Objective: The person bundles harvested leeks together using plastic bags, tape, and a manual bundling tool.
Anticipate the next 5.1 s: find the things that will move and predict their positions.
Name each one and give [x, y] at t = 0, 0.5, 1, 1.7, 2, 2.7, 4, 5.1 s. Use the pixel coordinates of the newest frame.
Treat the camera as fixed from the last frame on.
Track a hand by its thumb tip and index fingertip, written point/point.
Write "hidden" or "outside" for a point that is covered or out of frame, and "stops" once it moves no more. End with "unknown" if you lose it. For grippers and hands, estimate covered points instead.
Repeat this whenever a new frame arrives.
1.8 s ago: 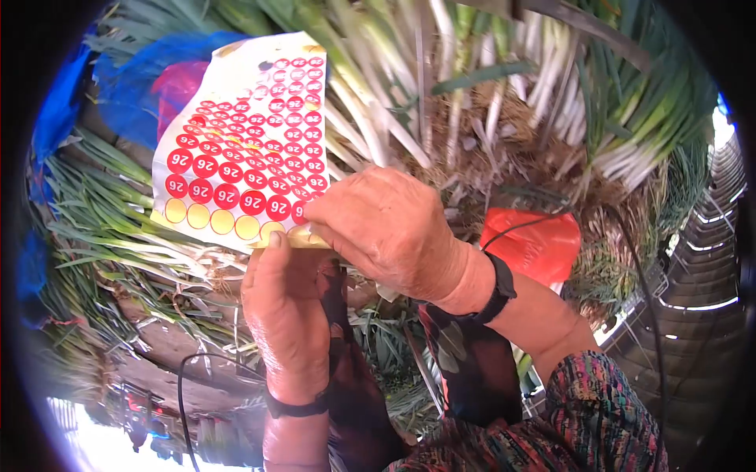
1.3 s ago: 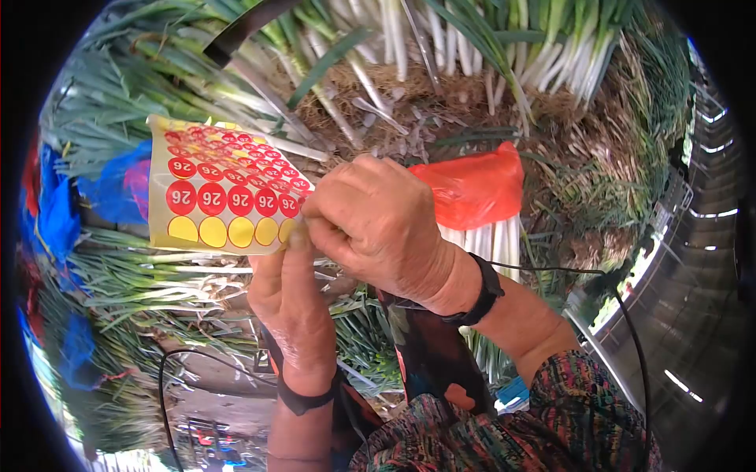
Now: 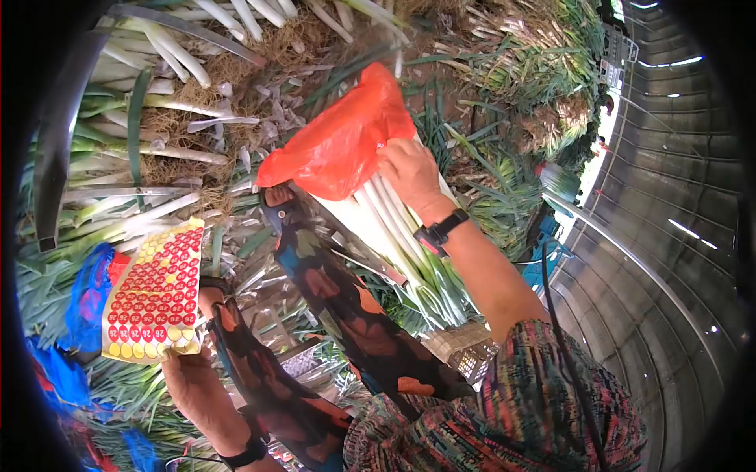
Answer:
sheet of red number stickers: [154, 295] [169, 315] [119, 400] [101, 382] stops
blue mesh bag with yellow drawstring: [90, 297] [90, 297] [90, 297] [109, 274] [110, 291] [164, 369] [275, 342] [151, 367]
left hand: [165, 356]/[166, 338] [178, 402]/[175, 394] [140, 447]/[137, 442] [93, 287]/[87, 297] [95, 391]/[91, 384] outside unknown
right hand: [387, 162]/[386, 155] [345, 258]/[337, 246] [292, 322]/[285, 305] [274, 358]/[273, 344] [262, 393]/[257, 380] outside unknown

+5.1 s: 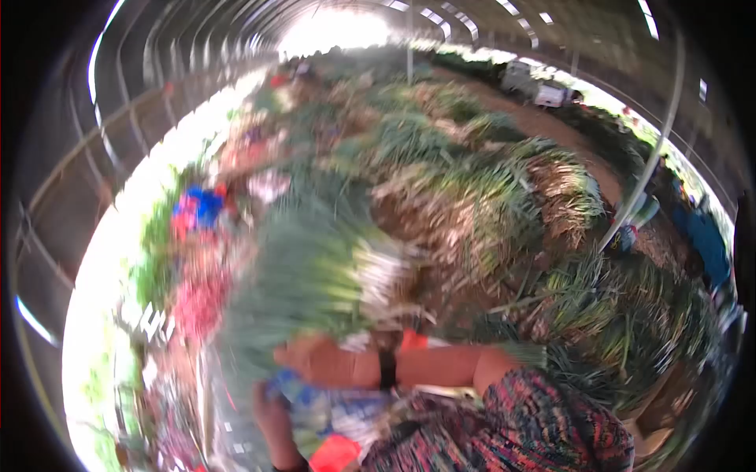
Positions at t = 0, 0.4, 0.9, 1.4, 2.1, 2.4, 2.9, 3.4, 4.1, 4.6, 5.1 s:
blue mesh bag with yellow drawstring: [325, 405] [290, 400] [265, 410] [277, 385] [298, 345] [291, 352] [316, 373] [330, 402] [328, 416] [360, 413] [404, 380]
left hand: [277, 396]/[268, 379] [223, 393]/[233, 390] [213, 386]/[221, 398] [203, 406]/[205, 405] [215, 375]/[223, 370] [200, 376]/[203, 365] [273, 425]/[254, 413] [263, 417]/[269, 413] [279, 438]/[277, 433] [301, 435]/[304, 434] [359, 415]/[349, 413]
right hand: [294, 366]/[286, 358] [322, 346]/[317, 335] [277, 396]/[280, 372] [307, 323]/[306, 327] [338, 291]/[337, 298] [346, 305]/[345, 307] [346, 326]/[345, 328] [374, 368]/[383, 363] [370, 412]/[376, 405] [387, 382]/[385, 387] [441, 339]/[438, 344]

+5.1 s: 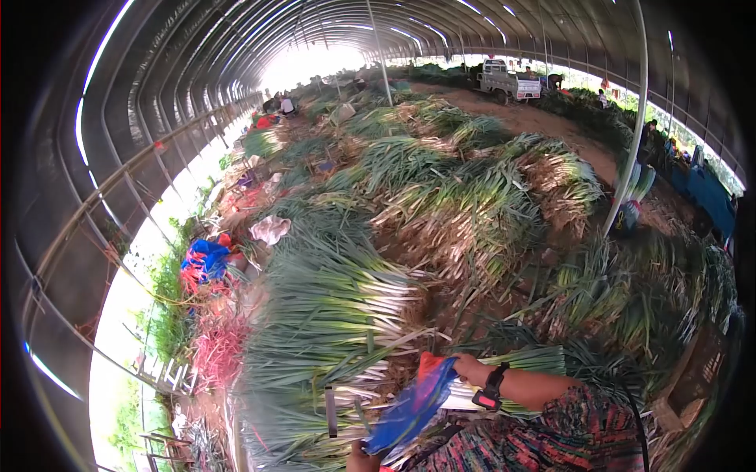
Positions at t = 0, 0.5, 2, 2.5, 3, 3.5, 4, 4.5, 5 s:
blue mesh bag with yellow drawstring: [412, 408] [412, 406] [444, 388] [429, 391] [403, 361] [375, 368] [387, 360] [418, 416] [398, 380]
left hand: [373, 446]/[364, 445] [352, 418]/[357, 423] [398, 424]/[396, 419] [378, 404]/[380, 401] [366, 390]/[354, 383] [322, 371]/[327, 373] [359, 401]/[351, 394] [375, 431]/[377, 431] [371, 411]/[376, 411]
right hand: [444, 364]/[442, 369] [463, 378]/[467, 371] [482, 352]/[483, 351] [460, 364]/[460, 364] [435, 327]/[429, 328] [402, 350]/[408, 346] [422, 322]/[416, 324] [453, 386]/[456, 381] [418, 352]/[415, 350]

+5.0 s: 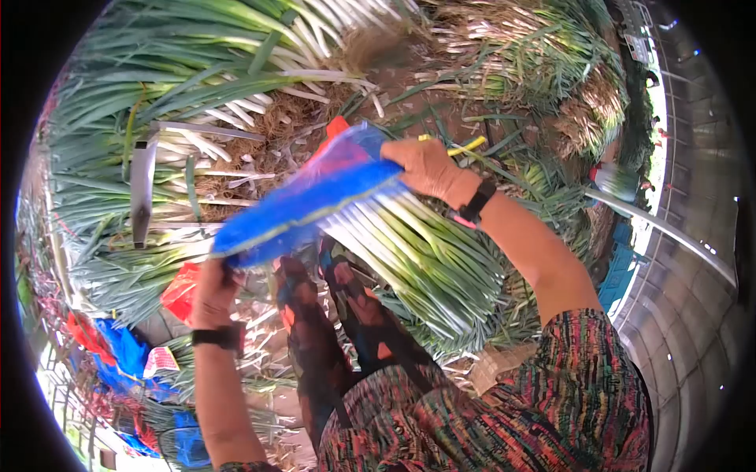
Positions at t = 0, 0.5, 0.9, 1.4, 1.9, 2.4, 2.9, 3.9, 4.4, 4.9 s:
blue mesh bag with yellow drawstring: [310, 201] [284, 126] [297, 148] [303, 164] [302, 163] [305, 159] [307, 163] [325, 176] [331, 185] [337, 188]
leek bundle capped with red plastic bag: [396, 236] [396, 236] [396, 236] [396, 236] [396, 236] [396, 236] [396, 236] [379, 223] [385, 229] [386, 230]
left hand: [226, 243]/[235, 241] [243, 164]/[246, 155] [275, 181]/[282, 180] [290, 213]/[291, 210] [290, 214]/[286, 204] [283, 208]/[284, 203] [295, 203]/[290, 201] [312, 217]/[303, 211] [316, 233]/[313, 228] [312, 242]/[321, 232]
right hand: [390, 167]/[389, 158] [330, 101]/[327, 92] [327, 128]/[328, 128] [335, 138]/[335, 137] [340, 137]/[337, 130] [342, 136]/[337, 135] [339, 149]/[341, 142] [360, 146]/[356, 139] [370, 153]/[365, 148] [358, 151]/[353, 144]

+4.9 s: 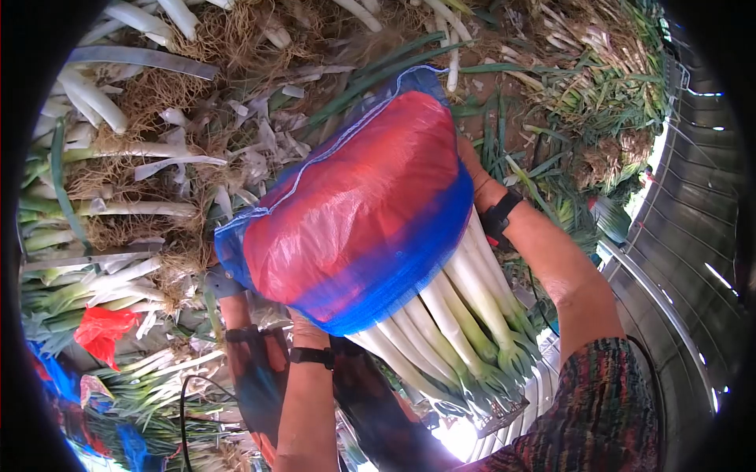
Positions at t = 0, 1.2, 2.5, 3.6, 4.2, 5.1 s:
round red number 26 sticker: hidden [372, 233] [371, 253] hidden hidden hidden
blue mesh bag with yellow drawstring: [352, 206] [354, 218] [403, 263] [466, 289] [456, 318] [432, 322]
leek bundle capped with red plastic bag: [396, 260] [400, 276] [424, 305] [463, 332] [454, 346] [447, 347]
left hand: [285, 282]/[301, 265] [362, 317]/[358, 307] [407, 384]/[410, 378] [455, 368]/[453, 365] [412, 395]/[400, 388] [415, 395]/[412, 396]
right hand: [425, 153]/[417, 132] [457, 232]/[459, 224] [512, 270]/[506, 267] [513, 280]/[512, 276] [522, 305]/[521, 293] [523, 298]/[519, 295]

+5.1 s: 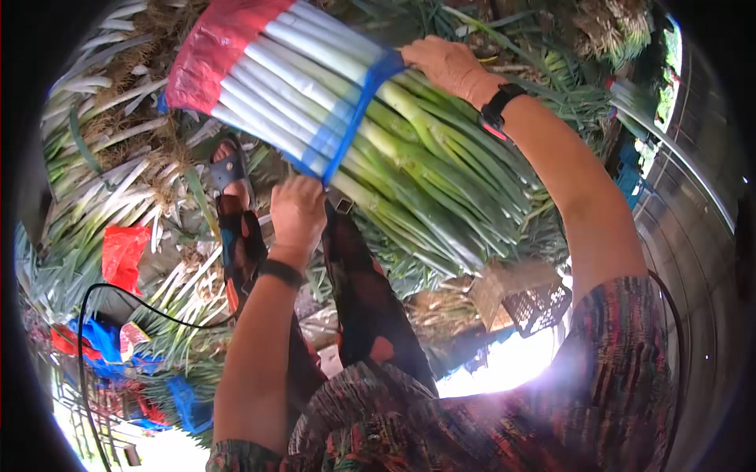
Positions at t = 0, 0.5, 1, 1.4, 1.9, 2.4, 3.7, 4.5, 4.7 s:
blue mesh bag with yellow drawstring: [283, 85] [287, 72] [273, 64] [265, 51] [264, 54] [299, 66] [307, 103] [322, 90] [329, 90]
leek bundle capped with red plastic bag: [354, 136] [380, 140] [366, 133] [359, 121] [352, 115] [377, 114] [344, 117] [342, 105] [349, 106]
left hand: [322, 191]/[318, 191] [344, 169]/[332, 159] [271, 105]/[264, 110] [304, 118]/[288, 101] [293, 111]/[289, 106] [361, 166]/[351, 174] [278, 147]/[272, 146] [284, 149]/[295, 150] [290, 144]/[302, 145]
right hand: [415, 60]/[406, 56] [413, 68]/[408, 60] [382, 52]/[380, 47] [375, 47]/[367, 36] [374, 54]/[369, 51] [428, 98]/[434, 91] [365, 48]/[365, 54] [350, 35]/[353, 45] [355, 35]/[355, 46]

